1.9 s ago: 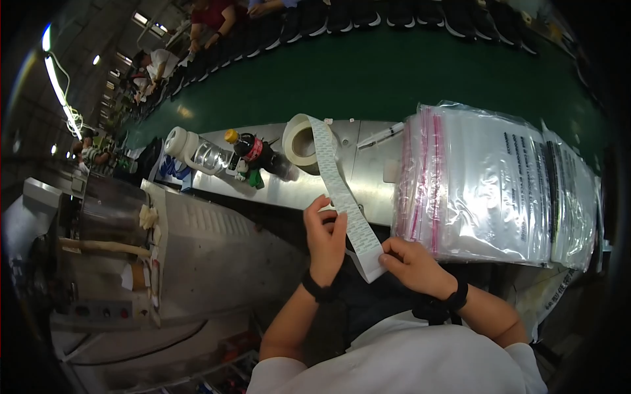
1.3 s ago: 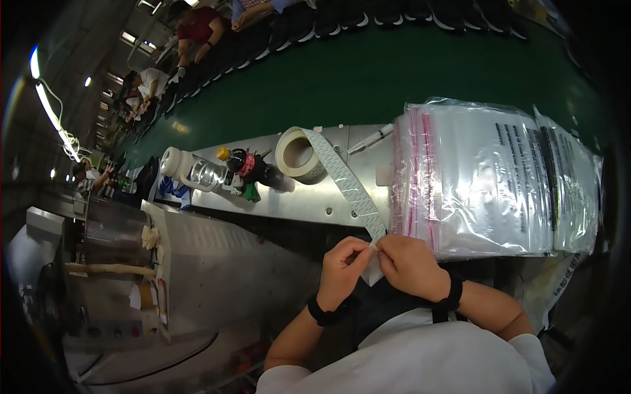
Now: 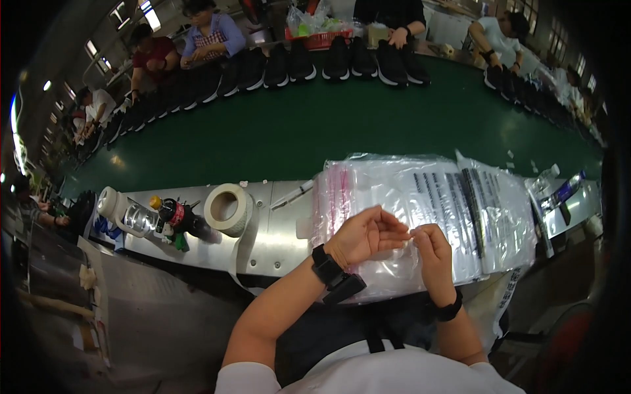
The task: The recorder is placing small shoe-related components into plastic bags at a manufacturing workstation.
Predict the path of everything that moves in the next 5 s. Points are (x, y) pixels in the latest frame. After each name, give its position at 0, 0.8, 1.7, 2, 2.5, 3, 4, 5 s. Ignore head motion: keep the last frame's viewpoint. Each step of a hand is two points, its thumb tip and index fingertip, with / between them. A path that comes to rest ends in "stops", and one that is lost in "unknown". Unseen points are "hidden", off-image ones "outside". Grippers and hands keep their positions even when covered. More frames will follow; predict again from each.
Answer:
roll of white labels with trailing strip: (246, 231) (246, 231) (246, 231) (255, 230) (261, 242) (271, 239) (270, 236) (257, 234)
clear zip bag with printed text: (404, 222) (404, 224) (503, 215) stops
left hand: (376, 205)/(396, 219) (343, 263)/(353, 268) (208, 275)/(207, 269) (239, 278)/(238, 274) (258, 296)/(261, 297) (292, 281)/(293, 269) (268, 278)/(273, 281) (283, 285)/(284, 281)
right hand: (417, 238)/(412, 242) (386, 270)/(390, 266) (526, 238)/(536, 223) (524, 197)/(527, 194) (526, 217)/(532, 203) (311, 290)/(308, 286) (282, 295)/(288, 274) (290, 291)/(294, 290)

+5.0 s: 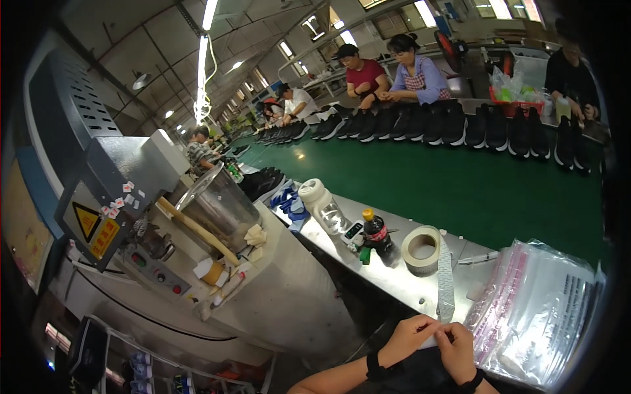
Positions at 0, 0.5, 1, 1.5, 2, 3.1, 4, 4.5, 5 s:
clear zip bag with printed text: (542, 315) (540, 311) (543, 316) (552, 313) (554, 310) (572, 325) hidden hidden hidden
left hand: (436, 327)/(438, 324) (484, 331)/(494, 329) (478, 348)/(490, 341) (513, 297)/(518, 315) (533, 311)/(532, 326) (491, 357)/(498, 346) (389, 317)/(393, 308) (406, 320)/(409, 319) (432, 325)/(439, 324)
right hand: (440, 333)/(442, 334) (511, 321)/(526, 313) (511, 331)/(520, 326) (514, 333)/(518, 332) (517, 345)/(528, 336) unknown

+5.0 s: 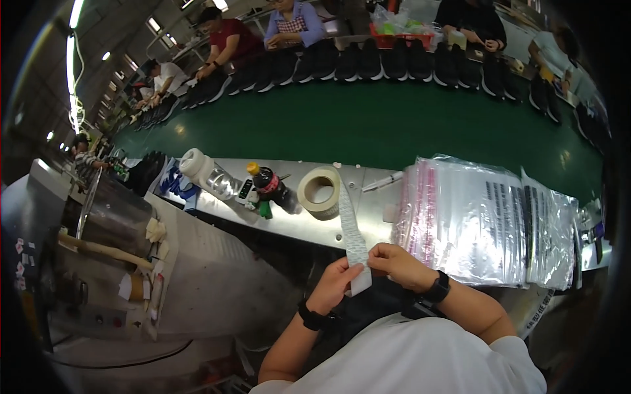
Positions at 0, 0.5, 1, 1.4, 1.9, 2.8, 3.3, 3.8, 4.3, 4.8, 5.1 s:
roll of white labels with trailing strip: (348, 217) (352, 217) (362, 213) (365, 200) (358, 198) (358, 198) (358, 198) (358, 198) (344, 212) (346, 207) (362, 199)
clear zip bag with printed text: (473, 222) (473, 222) (473, 222) (473, 222) (473, 222) (474, 224) (473, 218) (523, 234) (541, 237) (551, 234) (551, 234)
small white label: hidden hidden hidden (389, 280) (394, 257) (433, 225) (470, 234) hidden hidden hidden hidden
left hand: (358, 263)/(366, 259) (316, 228)/(318, 221) (377, 288)/(367, 268) (384, 285)/(386, 277) (384, 251)/(393, 251) (422, 214)/(439, 229) (466, 225)/(471, 237) (321, 238)/(321, 232) (335, 270)/(338, 266) (350, 235)/(356, 233) (369, 248)/(357, 232)
right hand: (369, 259)/(367, 263) (403, 282)/(406, 284) (397, 286)/(395, 288) (395, 282)/(396, 275) (436, 272)/(438, 269) (472, 245)/(474, 245) (474, 253)/(476, 244) (540, 239)/(536, 235) (550, 266)/(554, 261) (384, 272)/(379, 272) (397, 256)/(396, 259)

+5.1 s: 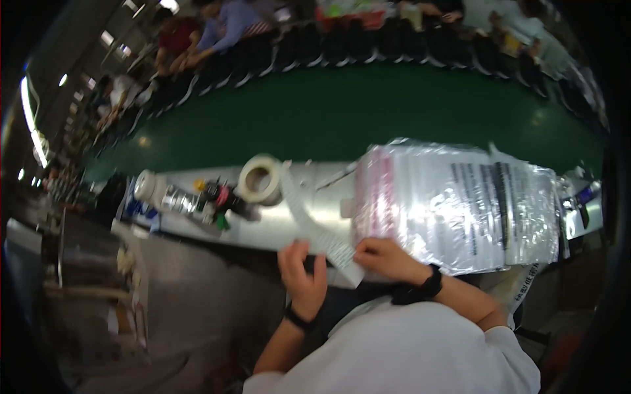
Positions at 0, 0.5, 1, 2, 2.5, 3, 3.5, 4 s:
roll of white labels with trailing strip: (301, 212) (307, 207) (289, 219) (298, 217) (276, 215) stops
clear zip bag with printed text: (439, 207) (439, 207) (439, 207) (439, 207) (436, 210) (443, 199) (464, 201) (464, 206)
small white label: hidden hidden (308, 270) (308, 257) (389, 218) (399, 215) hidden hidden
left hand: (322, 256)/(305, 243) (317, 267)/(320, 271) (288, 265)/(315, 249) (262, 286)/(300, 256) (348, 223)/(384, 215) (353, 220)/(388, 214) (387, 194)/(419, 216) (360, 213)/(400, 222)
right hand: (354, 260)/(353, 261) (335, 273)/(335, 268) (344, 272)/(343, 273) (345, 272)/(349, 271) (405, 237)/(415, 231) (412, 231)/(415, 232) (423, 242)/(425, 234) (488, 206)/(474, 210)

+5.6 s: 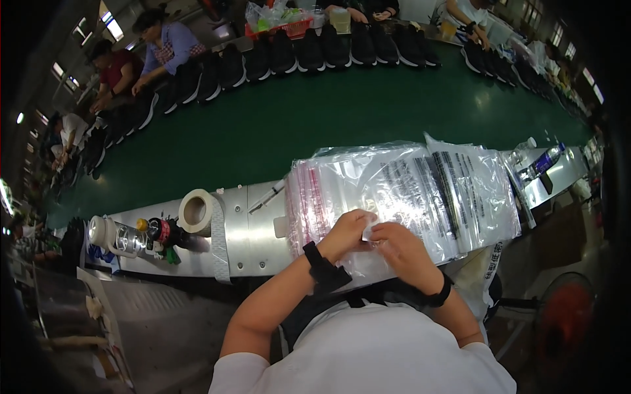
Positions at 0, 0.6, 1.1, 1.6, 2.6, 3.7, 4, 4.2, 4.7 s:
roll of white labels with trailing strip: (218, 236) (218, 236) (222, 231) (236, 224) (236, 224) (236, 224) (236, 224) (236, 224) (225, 252)
clear zip bag with printed text: (375, 205) (465, 193) (490, 191) (490, 191) (471, 190) (479, 195) stops
left hand: (367, 220)/(375, 222) (192, 269)/(188, 262) (228, 263)/(213, 255) (286, 220)/(270, 193) (444, 228)/(454, 204) (438, 226)/(444, 191) (260, 252)/(250, 235) (230, 283)/(221, 276) (271, 281)/(281, 279)
right hand: (381, 252)/(381, 237) (510, 217)/(506, 221) unknown

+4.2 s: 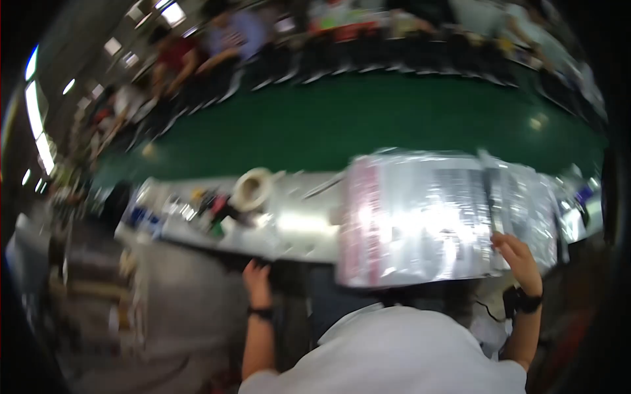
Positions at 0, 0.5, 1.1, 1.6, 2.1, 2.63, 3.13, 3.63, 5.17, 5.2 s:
roll of white labels with trailing strip: (270, 212) (276, 228) (291, 238) (295, 221) (312, 214) (293, 212) (293, 212) (293, 212) (268, 229) (265, 231)
clear zip bag with printed text: (424, 217) (424, 217) (424, 217) (424, 217) (424, 217) (415, 211) (418, 208) (415, 204) (491, 206) (491, 206)
small white label: hidden hidden hidden hidden (333, 276) (354, 232) (364, 228) (409, 225) hidden hidden
left hand: (267, 267)/(259, 260) (308, 268)/(318, 267) (258, 223)/(268, 221) (350, 288)/(350, 277) (320, 277)/(323, 273) (344, 228)/(366, 229) (354, 222)/(376, 230) (414, 209)/(422, 218) (303, 273)/(299, 268) (300, 272)/(292, 266)
right hand: (501, 248)/(495, 241) (331, 285)/(327, 275) (363, 284)/(367, 284) (365, 280)/(362, 279) (345, 274)/(348, 267) (388, 238)/(396, 229) (407, 234)/(412, 232) (420, 239)/(418, 228) (339, 281)/(339, 280) (337, 280)/(340, 279)

